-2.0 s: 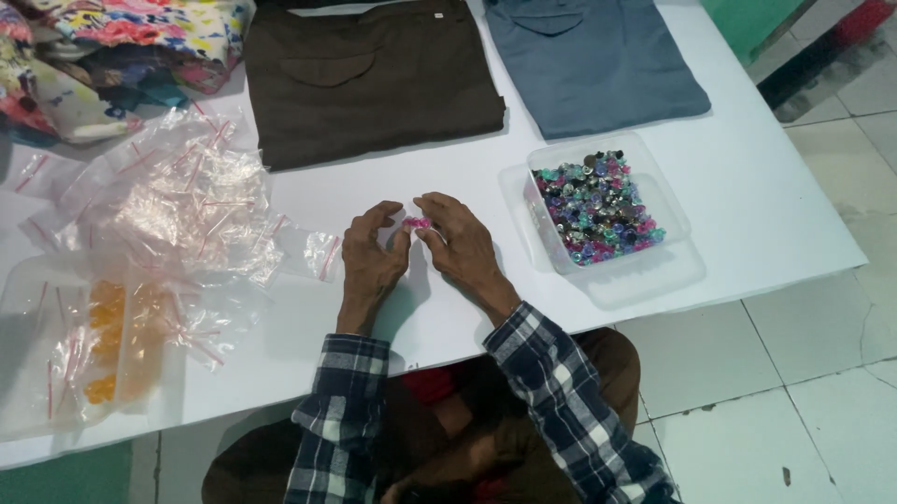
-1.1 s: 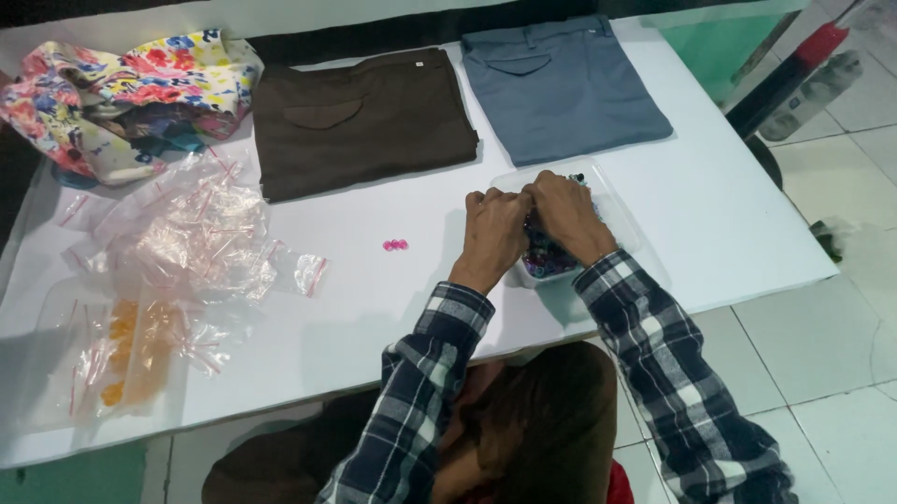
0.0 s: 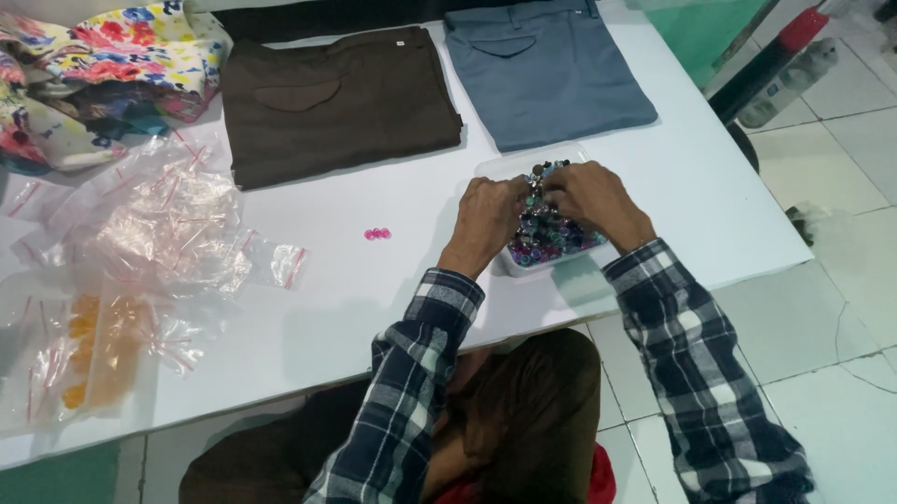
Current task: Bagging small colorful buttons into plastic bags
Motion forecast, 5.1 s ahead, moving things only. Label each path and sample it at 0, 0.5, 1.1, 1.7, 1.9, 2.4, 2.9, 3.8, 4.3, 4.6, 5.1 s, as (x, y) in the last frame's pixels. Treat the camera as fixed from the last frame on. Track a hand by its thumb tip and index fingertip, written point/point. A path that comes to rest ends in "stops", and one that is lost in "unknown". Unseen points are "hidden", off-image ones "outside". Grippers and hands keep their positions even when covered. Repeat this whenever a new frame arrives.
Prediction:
pink button: hidden hidden hidden hidden hidden hidden hidden (406, 255) (368, 244) (364, 238) hidden
pink button: hidden hidden hidden hidden hidden hidden hidden (418, 253) (375, 244) (376, 241) hidden
left hand: (514, 206)/(526, 193) (509, 210)/(520, 205) (530, 204)/(538, 185) (532, 203)/(539, 187) (529, 205)/(536, 192) (525, 211)/(529, 209) (524, 207)/(529, 207) (410, 256)/(406, 248) (364, 252)/(368, 237) (363, 251)/(360, 232) (365, 249)/(358, 225)
right hand: (550, 197)/(544, 188) (576, 191)/(562, 184) (547, 189)/(540, 188) (550, 194)/(536, 191) (546, 205)/(535, 194) (573, 185)/(560, 176) (559, 185)/(554, 174) (424, 257)/(421, 245) (376, 249)/(374, 228) (375, 252)/(380, 224) (374, 247)/(378, 219)

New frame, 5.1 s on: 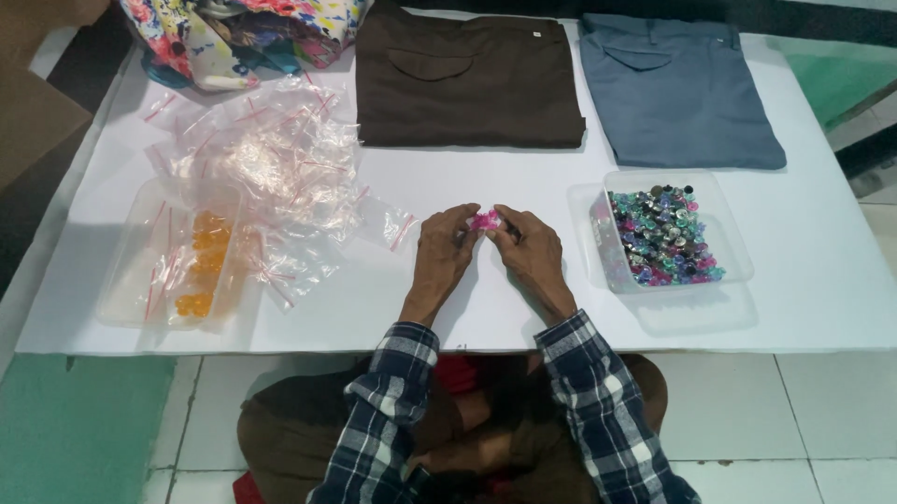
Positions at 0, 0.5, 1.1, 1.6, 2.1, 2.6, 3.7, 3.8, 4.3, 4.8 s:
pink button: hidden hidden hidden hidden hidden hidden (560, 226) (509, 238) (477, 232) hidden
pink button: hidden hidden hidden hidden hidden hidden (588, 249) (540, 261) (490, 240) (492, 234)
left hand: (479, 233)/(478, 208) (518, 236)/(514, 219) (631, 225)/(651, 223) (626, 222)/(635, 226) (635, 215)/(655, 208) (643, 215)/(667, 199) (562, 229)/(555, 225) (513, 240)/(508, 234) (479, 245)/(474, 227) (481, 241)/(467, 213)
right hand: (490, 234)/(499, 207) (539, 258)/(541, 240) (696, 208)/(681, 196) (687, 215)/(677, 206) (725, 212)/(706, 197) (690, 222)/(680, 212) (588, 254)/(593, 242) (540, 265)/(542, 255) (488, 244)/(499, 226) (492, 240)/(503, 222)

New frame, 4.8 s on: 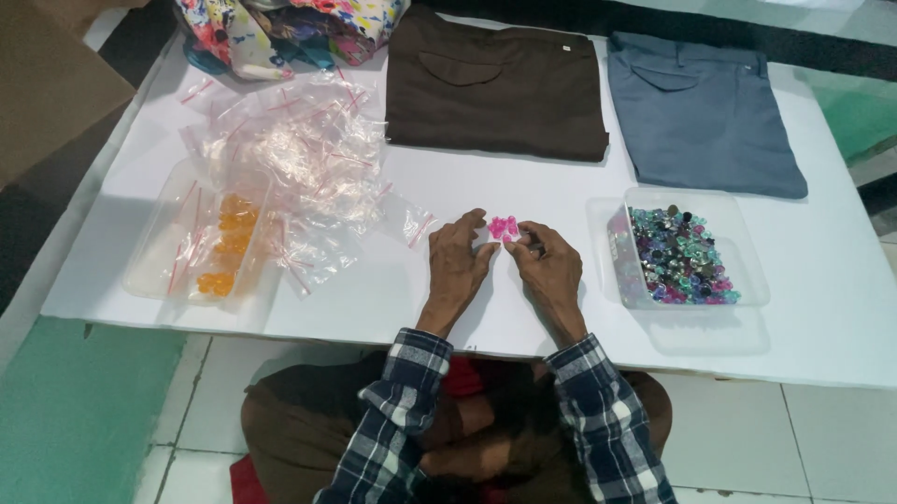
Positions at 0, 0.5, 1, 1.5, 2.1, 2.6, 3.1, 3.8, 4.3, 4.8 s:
small clear zip bag with red strip: (412, 224) (412, 224) (412, 224) (412, 224) (412, 224) (410, 220) (406, 211) (427, 216) (446, 233) (448, 249)
left hand: (497, 245)/(485, 216) (495, 243)/(486, 216) (496, 243)/(487, 217) (490, 249)/(486, 223) (391, 246)/(395, 219) (373, 247)/(361, 223) (401, 218)/(384, 214) (399, 220)/(400, 215) (432, 239)/(384, 223) (448, 257)/(451, 248)
right hand: (507, 245)/(520, 228) (508, 246)/(520, 229) (508, 245)/(520, 229) (509, 250)/(521, 231) (436, 274)/(429, 256) (401, 240)/(407, 235) (400, 237)/(405, 227) (448, 227)/(445, 218) (468, 244)/(472, 247) (461, 257)/(458, 244)

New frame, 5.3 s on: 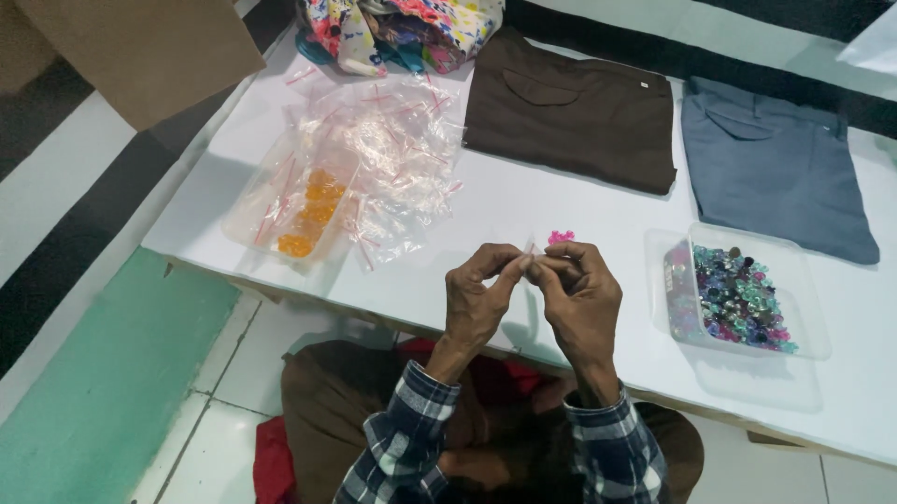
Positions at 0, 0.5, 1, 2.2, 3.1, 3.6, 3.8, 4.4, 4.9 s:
small clear zip bag with red strip: (530, 252) (528, 256) (526, 260) (553, 252) (521, 244) (527, 250) (530, 259) (533, 285) (539, 282)
left hand: (527, 257)/(523, 260) (526, 261)/(544, 230) (517, 270)/(516, 268) (527, 276)/(531, 274) (509, 270)/(512, 271) (504, 265)/(510, 253) (510, 266)/(519, 250) (526, 294)/(536, 285) (531, 286)/(535, 275)
right hand: (534, 264)/(547, 250) (544, 266)/(538, 255) (536, 261)/(533, 251) (538, 277)/(534, 275) (520, 275)/(521, 252) (537, 277)/(518, 273) (544, 280)/(530, 279) (548, 298)/(541, 287) (555, 286)/(545, 277)

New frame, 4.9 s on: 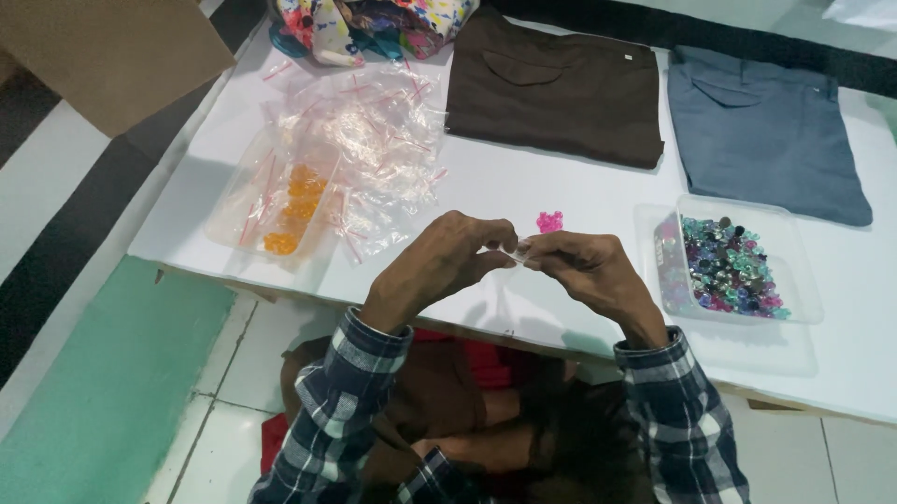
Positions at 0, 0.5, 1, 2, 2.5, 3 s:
small clear zip bag with red strip: (516, 259) (501, 247) (509, 246) (500, 240) (508, 243) (512, 252)
pinch of pink buttons: hidden (559, 220) (573, 232) (509, 230) (500, 251) (506, 263)
left hand: (508, 264)/(512, 252) (484, 245)/(489, 236) (499, 245)/(502, 236) (491, 240)/(493, 223) (499, 246)/(505, 228) (509, 247)/(513, 230)
right hand: (532, 262)/(521, 253) (580, 231)/(568, 211) (569, 234)/(569, 224) (575, 220)/(572, 205) (564, 237)/(562, 225) (541, 230)/(541, 209)

